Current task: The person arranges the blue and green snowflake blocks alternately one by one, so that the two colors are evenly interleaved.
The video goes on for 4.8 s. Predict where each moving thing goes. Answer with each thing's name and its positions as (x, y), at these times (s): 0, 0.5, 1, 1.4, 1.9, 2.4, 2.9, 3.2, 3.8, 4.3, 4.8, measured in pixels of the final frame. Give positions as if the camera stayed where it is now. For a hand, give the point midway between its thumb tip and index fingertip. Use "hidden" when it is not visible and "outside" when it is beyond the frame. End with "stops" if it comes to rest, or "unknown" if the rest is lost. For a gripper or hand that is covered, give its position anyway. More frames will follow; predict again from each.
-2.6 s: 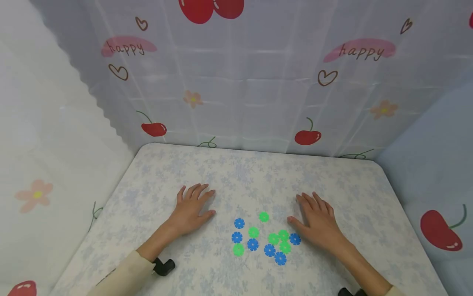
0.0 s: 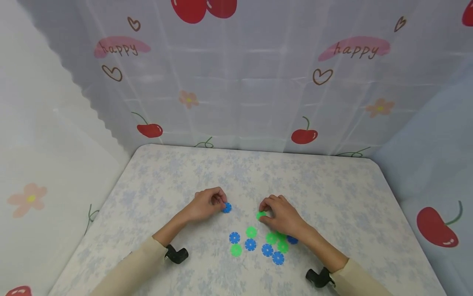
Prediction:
blue snowflake block: (227, 208) (212, 194) (204, 188) stops
green snowflake block: (262, 215) (261, 215) (261, 215) (261, 215) (261, 215) (260, 215) (256, 214) (253, 213) (243, 210) (237, 207) (230, 205)
left hand: (227, 205) (212, 191) (203, 185) (203, 185) (206, 188) stops
right hand: (263, 217) (262, 217) (262, 216) (263, 216) (262, 216) (262, 214) (258, 211) (256, 209) (245, 206) (238, 204) (232, 201)

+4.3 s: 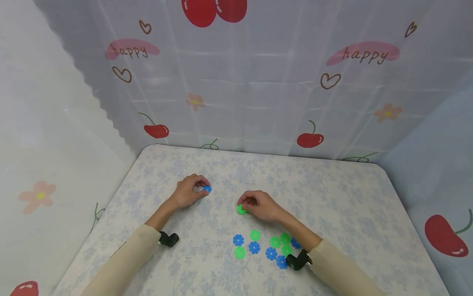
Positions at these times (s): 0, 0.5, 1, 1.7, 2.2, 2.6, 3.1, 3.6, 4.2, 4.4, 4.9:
green snowflake block: (242, 210) (235, 207) (230, 202) (220, 195) (216, 190) stops
right hand: (242, 206) (237, 203) (233, 198) (223, 192) (219, 186) (218, 190) (217, 191) (217, 192) (224, 204) (227, 212) (237, 235)

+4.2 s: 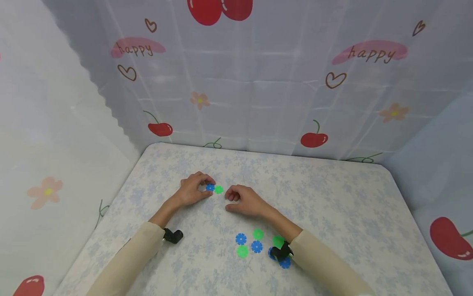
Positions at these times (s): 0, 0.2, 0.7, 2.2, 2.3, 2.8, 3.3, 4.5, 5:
blue snowflake block: (241, 238) (241, 238) (241, 238) (240, 227) (239, 226) (237, 219) (235, 212) (228, 193) (228, 191)
right hand: (227, 203) (230, 211) (240, 234) (242, 222) (241, 221) (240, 214) (238, 207) (231, 189) (228, 191)

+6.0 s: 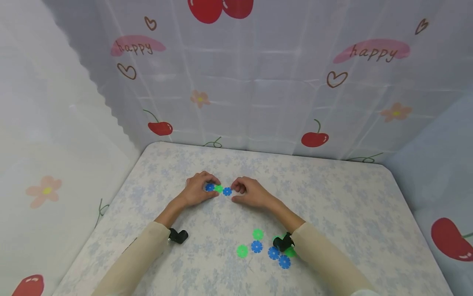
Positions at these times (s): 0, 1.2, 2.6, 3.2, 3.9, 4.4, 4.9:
green snowflake block: (258, 234) (257, 233) (255, 223) (251, 214) (246, 203) (242, 197) (237, 194)
right hand: (234, 194) (256, 233) (256, 219) (253, 209) (248, 199) (243, 193) (238, 190)

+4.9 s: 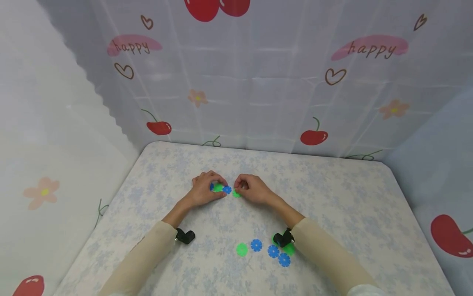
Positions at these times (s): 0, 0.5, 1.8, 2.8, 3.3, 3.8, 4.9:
blue snowflake block: (256, 245) (256, 245) (256, 245) (256, 244) (257, 240) (255, 232) (252, 216)
left hand: (228, 190) (228, 190) (229, 191) (239, 192) stops
right hand: (238, 189) (236, 192) (248, 219) (257, 244) (258, 236) (256, 229) (254, 212)

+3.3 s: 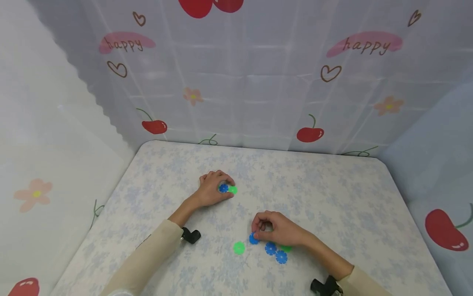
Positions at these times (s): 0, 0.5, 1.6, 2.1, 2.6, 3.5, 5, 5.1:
blue snowflake block: (253, 238) (252, 230) (249, 214) (247, 206) (246, 201) (241, 193) stops
right hand: (255, 235) (253, 227) (251, 210) (249, 202) (247, 197) (244, 189) (246, 213) (244, 220)

